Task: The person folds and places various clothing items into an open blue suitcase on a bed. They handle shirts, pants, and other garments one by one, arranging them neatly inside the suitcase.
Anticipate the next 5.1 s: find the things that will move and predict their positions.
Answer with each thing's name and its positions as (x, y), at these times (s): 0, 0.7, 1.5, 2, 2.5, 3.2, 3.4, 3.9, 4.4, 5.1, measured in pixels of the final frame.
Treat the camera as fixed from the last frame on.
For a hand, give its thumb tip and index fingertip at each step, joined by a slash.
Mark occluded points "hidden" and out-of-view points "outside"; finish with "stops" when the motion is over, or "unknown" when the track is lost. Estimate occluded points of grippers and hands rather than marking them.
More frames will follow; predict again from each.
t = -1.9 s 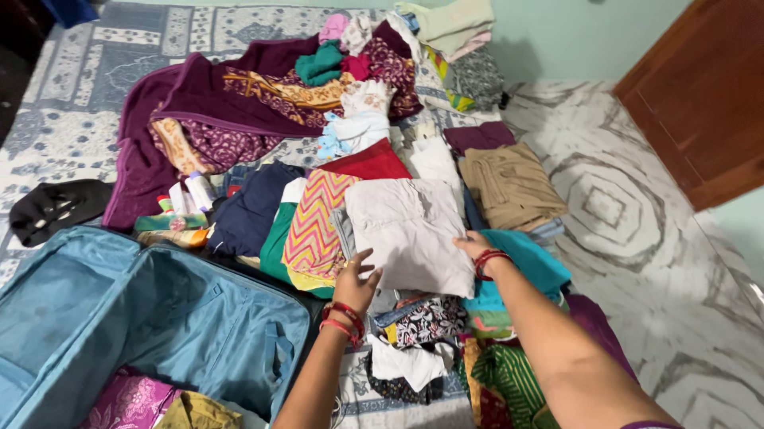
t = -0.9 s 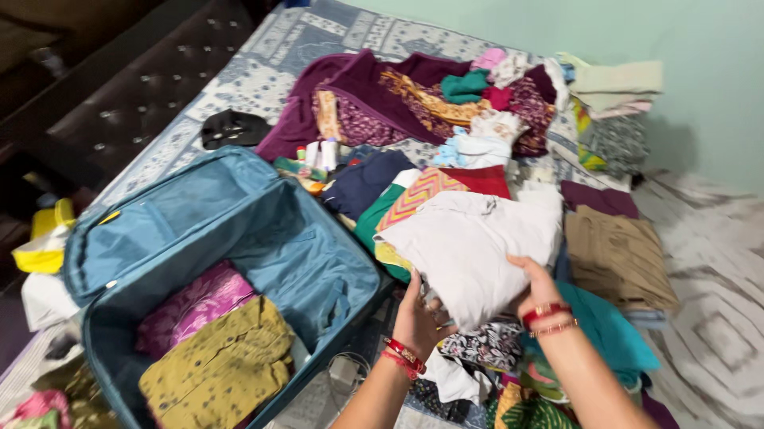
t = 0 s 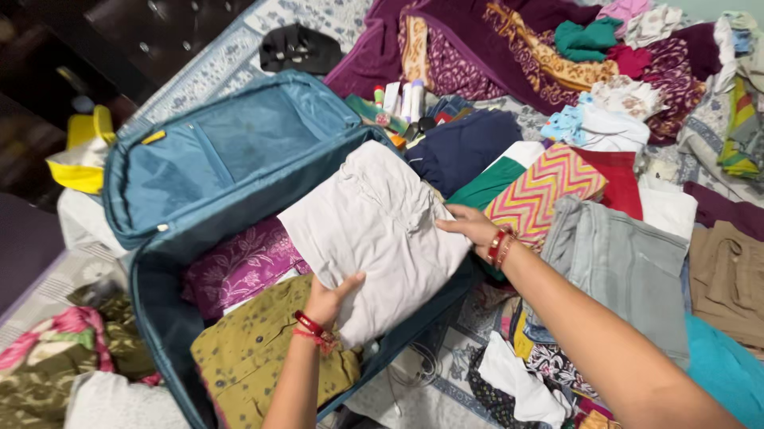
folded white garment: (376, 238) (373, 267) (371, 255) (370, 255) (392, 265) (392, 265) (392, 265) (392, 265) hidden hidden
folded grey-green jeans: (621, 274) (621, 274) (621, 274) (621, 274) (621, 274) (633, 293) (647, 296) (669, 315) (457, 245) (382, 269)
left hand: (361, 277)/(350, 253) (369, 296)/(335, 292) (380, 289)/(395, 254) (387, 286)/(393, 256) (510, 274)/(505, 247) (621, 280)/(571, 248) (620, 279)/(569, 245) (591, 274)/(578, 253) (392, 221)/(389, 202) (358, 230)/(346, 212)
right hand: (439, 224)/(434, 212) (425, 259)/(428, 246) (420, 264)/(402, 237) (404, 259)/(397, 231) (584, 275)/(585, 265) (697, 309)/(692, 317) (723, 309)/(715, 306) (705, 304)/(709, 279) (511, 309)/(506, 284) (407, 310)/(399, 311)

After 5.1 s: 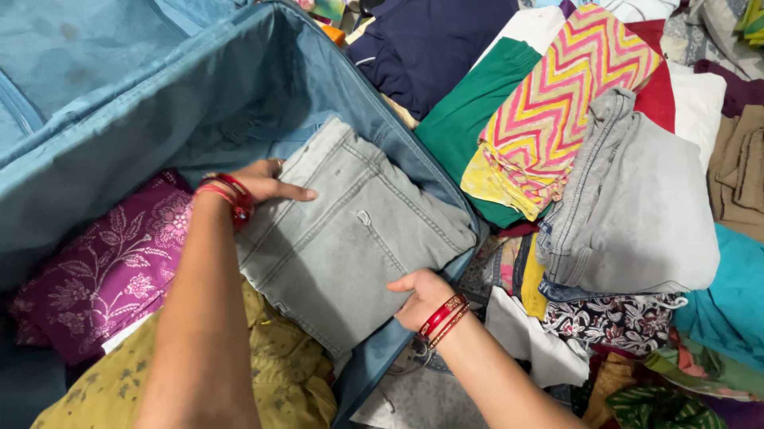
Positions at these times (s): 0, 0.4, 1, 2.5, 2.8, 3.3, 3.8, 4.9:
folded grey-green jeans: (352, 238) (363, 243) (331, 218) (396, 235) stops
folded plain light grey pants: (639, 209) (639, 209) (639, 209) (639, 209) (639, 209) (651, 205) (666, 233) (548, 225)
left hand: (308, 197)/(284, 168) (321, 203)/(290, 140) (388, 299)/(376, 206) (575, 254)/(568, 234) (577, 249)/(539, 229) (636, 238)/(572, 231) (655, 238)/(605, 213) (534, 226)/(514, 191)
right hand: (394, 285)/(383, 285) (406, 284)/(419, 256) (405, 266)/(394, 195) (598, 305)/(642, 236) (578, 294)/(618, 238) (668, 275)/(684, 252) (729, 335)/(734, 327) (731, 237)/(672, 181)

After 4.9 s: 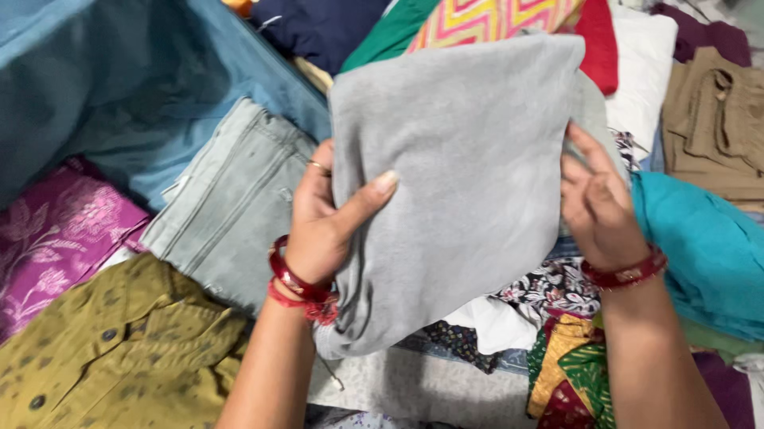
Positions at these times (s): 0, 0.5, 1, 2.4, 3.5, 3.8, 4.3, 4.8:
folded plain light grey pants: (448, 185) (226, 195) (234, 208) (243, 214) (243, 214) (243, 214) (243, 214) hidden
grey pants with blue denim waistband: (603, 131) (603, 131) (603, 131) (603, 131) (557, 174) (633, 182) (582, 231) (228, 159)
left hand: (388, 182)/(372, 147) (134, 220)/(117, 200) (199, 237)/(128, 226) (395, 160)/(376, 115) (560, 125)/(601, 74) (594, 231)/(674, 195) (379, 286)/(446, 277) outside/(73, 130)
right hand: (601, 177)/(563, 126) (278, 167)/(276, 113) (294, 186)/(279, 124) (415, 151)/(414, 115) (571, 174)/(622, 134) (664, 170)/(732, 105) (621, 241)/(588, 191) (217, 264)/(155, 279)

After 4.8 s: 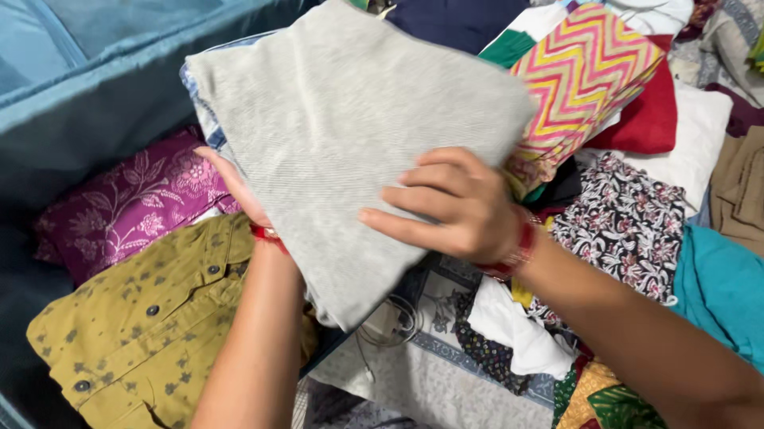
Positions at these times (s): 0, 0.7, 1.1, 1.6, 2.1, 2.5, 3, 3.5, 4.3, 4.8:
grey pants with blue denim waistband: (352, 149) (361, 196) (351, 192) (343, 185) (348, 194) stops
left hand: (197, 152)/(267, 98) (260, 184)/(293, 173) (356, 172)/(334, 140) (363, 166)/(342, 132) (360, 164)/(340, 134) (391, 221)/(352, 184) (531, 395)/(503, 327) outside outside (750, 361)/(741, 325)
right hand: (403, 216)/(363, 215) (396, 261)/(361, 259) (376, 172)/(359, 141) (355, 146)/(349, 104) (360, 146)/(351, 108) (414, 199)/(419, 145) (597, 339)/(607, 286) outside/(690, 421) outside outside

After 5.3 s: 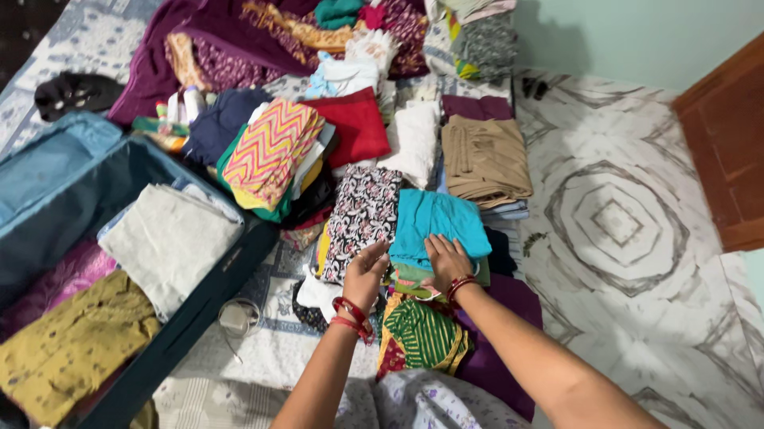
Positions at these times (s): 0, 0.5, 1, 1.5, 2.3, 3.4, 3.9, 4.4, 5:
folded turquoise garment: (438, 226) (434, 225) (438, 219) (389, 214) (190, 269) (50, 196) (118, 199) (142, 215) (121, 209)
left hand: (385, 256)/(384, 243) (387, 257)/(384, 244) (380, 257)/(376, 246) (323, 274)/(331, 268) (182, 263)/(197, 250) (3, 241)/outside (68, 237)/(59, 214) (105, 227)/(106, 237) (117, 241)/(100, 210)
right hand: (426, 284)/(428, 238) (419, 271)/(422, 236) (438, 243)/(436, 220) (408, 187)/(404, 179) (212, 292)/(206, 262) (97, 174)/(89, 162) (157, 176)/(155, 174) (149, 185)/(163, 175) (153, 208)/(128, 188)

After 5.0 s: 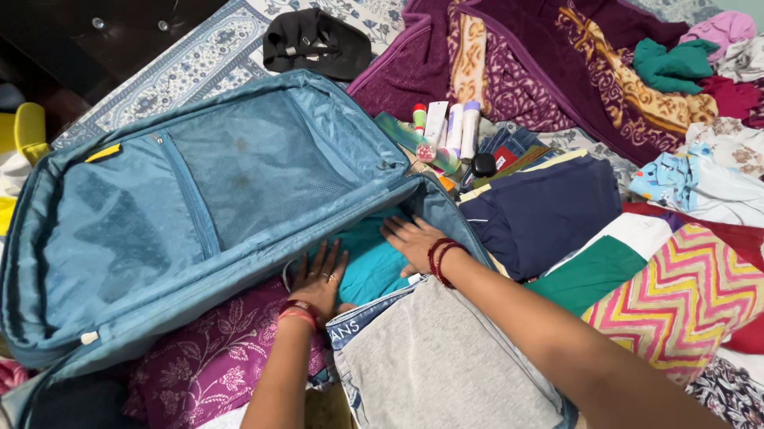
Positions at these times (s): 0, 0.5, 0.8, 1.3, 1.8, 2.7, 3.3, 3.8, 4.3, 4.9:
left hand: (354, 310)/(345, 251) (353, 297)/(346, 255) (371, 275)/(356, 243) outside/(618, 380) outside outside outside outside outside outside
right hand: (406, 276)/(384, 231) (401, 264)/(383, 235) (426, 253)/(403, 217) (625, 425)/(633, 370) outside outside outside outside outside outside

